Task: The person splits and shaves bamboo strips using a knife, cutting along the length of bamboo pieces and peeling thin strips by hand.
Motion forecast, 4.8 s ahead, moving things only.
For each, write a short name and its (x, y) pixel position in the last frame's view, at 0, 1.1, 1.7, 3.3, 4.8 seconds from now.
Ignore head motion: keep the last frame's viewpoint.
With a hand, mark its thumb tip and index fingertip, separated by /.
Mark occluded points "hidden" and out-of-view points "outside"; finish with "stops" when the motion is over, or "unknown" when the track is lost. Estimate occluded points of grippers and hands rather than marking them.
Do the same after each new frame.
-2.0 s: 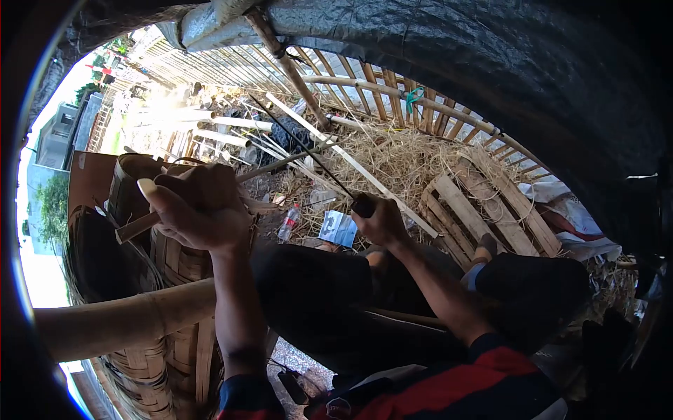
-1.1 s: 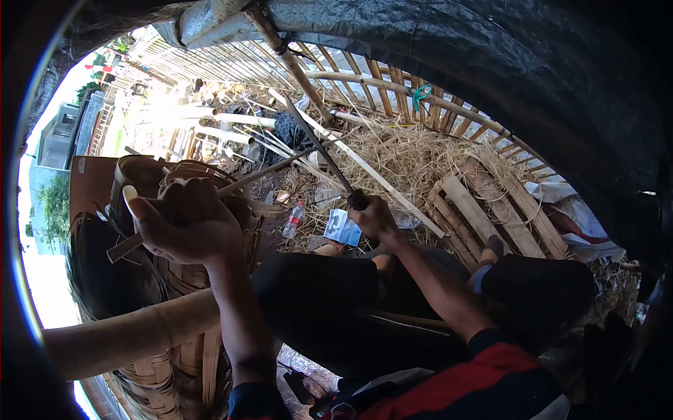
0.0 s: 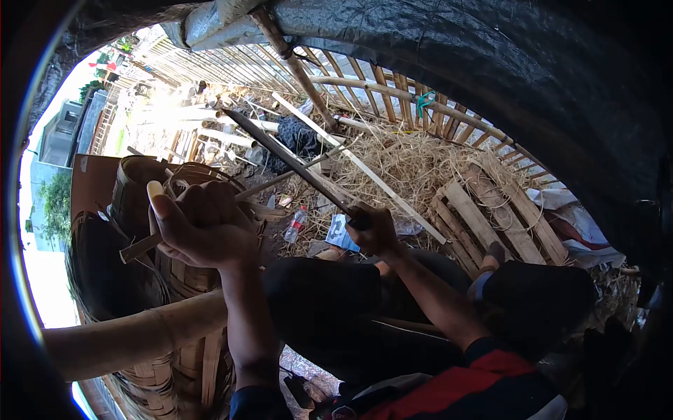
long knife with dark handle: (300, 170) (327, 160) (331, 164) hidden (390, 197)
long thin bamboo strip: (244, 195) (245, 191) (246, 188) hidden (212, 301)
left hand: (152, 201)/(193, 229) (155, 198)/(175, 197) (157, 187)/(178, 201) unknown
right hand: (348, 223)/(353, 218) (358, 213)/(362, 210) (355, 215)/(359, 212) unknown

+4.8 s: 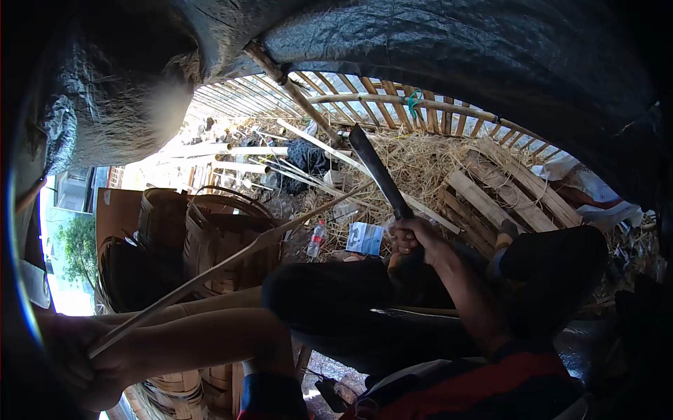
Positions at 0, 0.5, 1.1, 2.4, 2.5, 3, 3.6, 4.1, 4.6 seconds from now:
long knife with dark handle: (384, 181) (386, 205) (398, 217) (347, 127) (340, 126) (235, 184) (262, 201) (274, 204) (333, 190)
long thin bamboo strip: (231, 259) (301, 302) (322, 303) (78, 269) (78, 287) (100, 352) (118, 315) (135, 293) (141, 302)
right hand: (393, 226)/(398, 231) (401, 223)/(397, 237) (404, 237)/(406, 242) (389, 215)/(401, 199) (389, 219)/(402, 198) (369, 305)/(373, 266) (365, 281)/(361, 243) (368, 273)/(364, 238) (395, 252)/(396, 222)

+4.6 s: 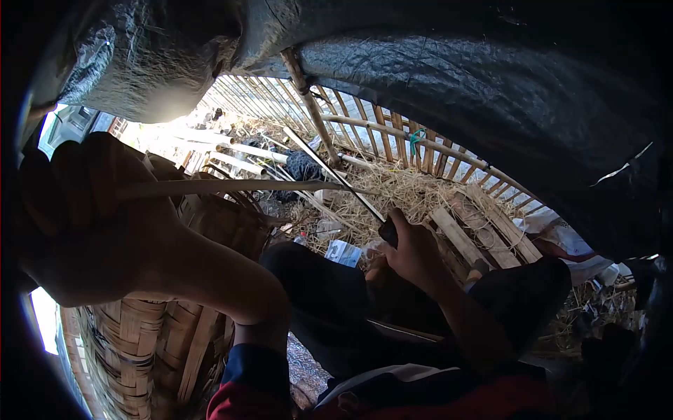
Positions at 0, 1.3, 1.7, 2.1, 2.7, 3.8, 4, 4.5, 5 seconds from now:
long knife with dark handle: (343, 183) (309, 166) (290, 161) (354, 161) (345, 159) (295, 166) (289, 162) (323, 170) (292, 171)
long thin bamboo strip: (195, 186) (215, 165) (220, 160) (216, 185) (195, 186) (190, 156) (195, 160) (297, 177) (300, 179)
right hand: (383, 247)/(389, 220) (376, 241)/(382, 217) (381, 241)/(387, 215) (393, 233)/(400, 212) (374, 247)/(384, 227) (340, 255)/(348, 227) (338, 261)/(347, 231) (344, 243)/(353, 227) (332, 246)/(344, 228)

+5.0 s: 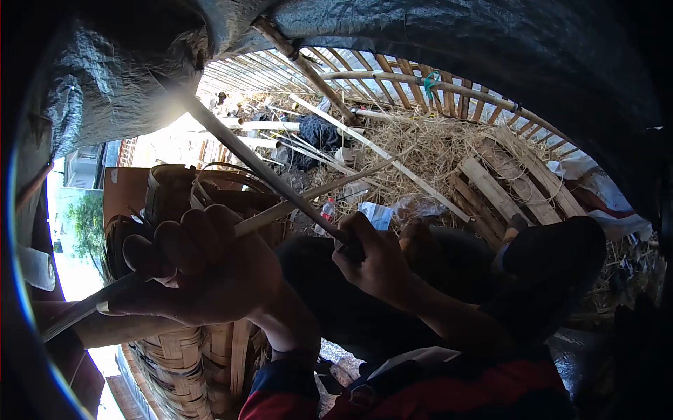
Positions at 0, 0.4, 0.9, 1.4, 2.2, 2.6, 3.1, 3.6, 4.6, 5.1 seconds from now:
long knife with dark handle: (268, 176) (296, 180) (300, 171) (313, 159) (359, 141) (307, 144) (310, 145) (380, 154) (350, 174) (344, 182)
long thin bamboo strip: (244, 227) (240, 236) (236, 239) (242, 231) (254, 183) (260, 185) (285, 165) (264, 165) (259, 230) (261, 224)
left hand: (111, 303)/(169, 282) (121, 292)/(177, 276) (124, 308)/(177, 284) (123, 308)/(189, 282) (121, 253)/(183, 222) (127, 250)/(192, 241) (159, 217)/(226, 196) (126, 220)/(196, 207) (70, 353)/(120, 344) (70, 323)/(121, 321)
right hand: (335, 254)/(345, 233) (351, 239)/(358, 226) (354, 246)/(362, 229) (366, 236)/(375, 218) (387, 208)/(396, 191) (353, 231)/(361, 207) (365, 211)/(370, 195) (406, 210)/(412, 199) (405, 227)/(411, 213) (406, 229)/(411, 215)

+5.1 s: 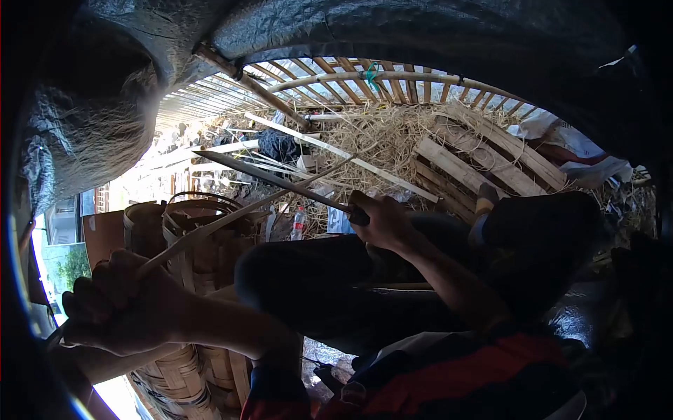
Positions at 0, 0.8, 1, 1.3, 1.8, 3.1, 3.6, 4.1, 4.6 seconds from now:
long knife with dark handle: (289, 186) (363, 182) (339, 181) (372, 177) (376, 173) (384, 151) (367, 149) (382, 135) (383, 137)
long thin bamboo strip: (200, 233) (192, 259) (184, 256) (185, 269) (204, 192) (223, 156) (213, 199) (206, 168) (209, 165)
right hand: (358, 218)/(360, 204) (393, 205)/(397, 195) (378, 207)/(380, 198) (407, 205)/(408, 194) (402, 208)/(408, 195) (401, 228)/(419, 205) (403, 230)/(415, 216) (414, 213)/(421, 200) (416, 214)/(422, 204)

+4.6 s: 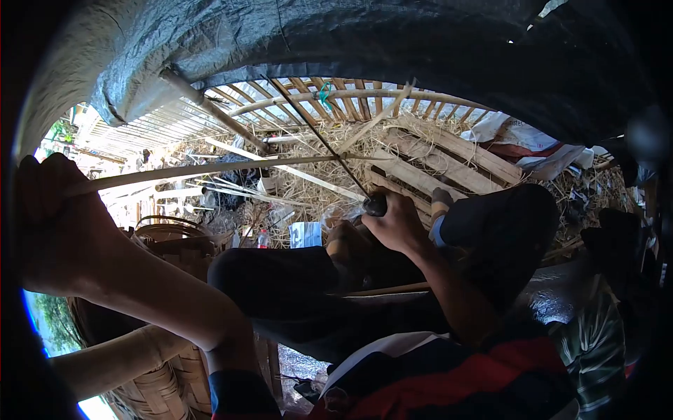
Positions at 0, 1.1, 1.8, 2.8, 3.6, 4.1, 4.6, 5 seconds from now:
long knife with dark handle: (328, 147) (350, 146) (339, 150) (337, 162) (283, 195) (263, 214) (272, 197) (295, 171)
long thin bamboo strip: (173, 172) (177, 143) (205, 203) (229, 224) (224, 237) (222, 229) (229, 225) (227, 230)
right hand: (364, 215)/(370, 206) (384, 207)/(390, 203) (377, 210)/(384, 205) (377, 219)/(387, 210) (362, 233)/(368, 221) (358, 232)/(362, 221) stops

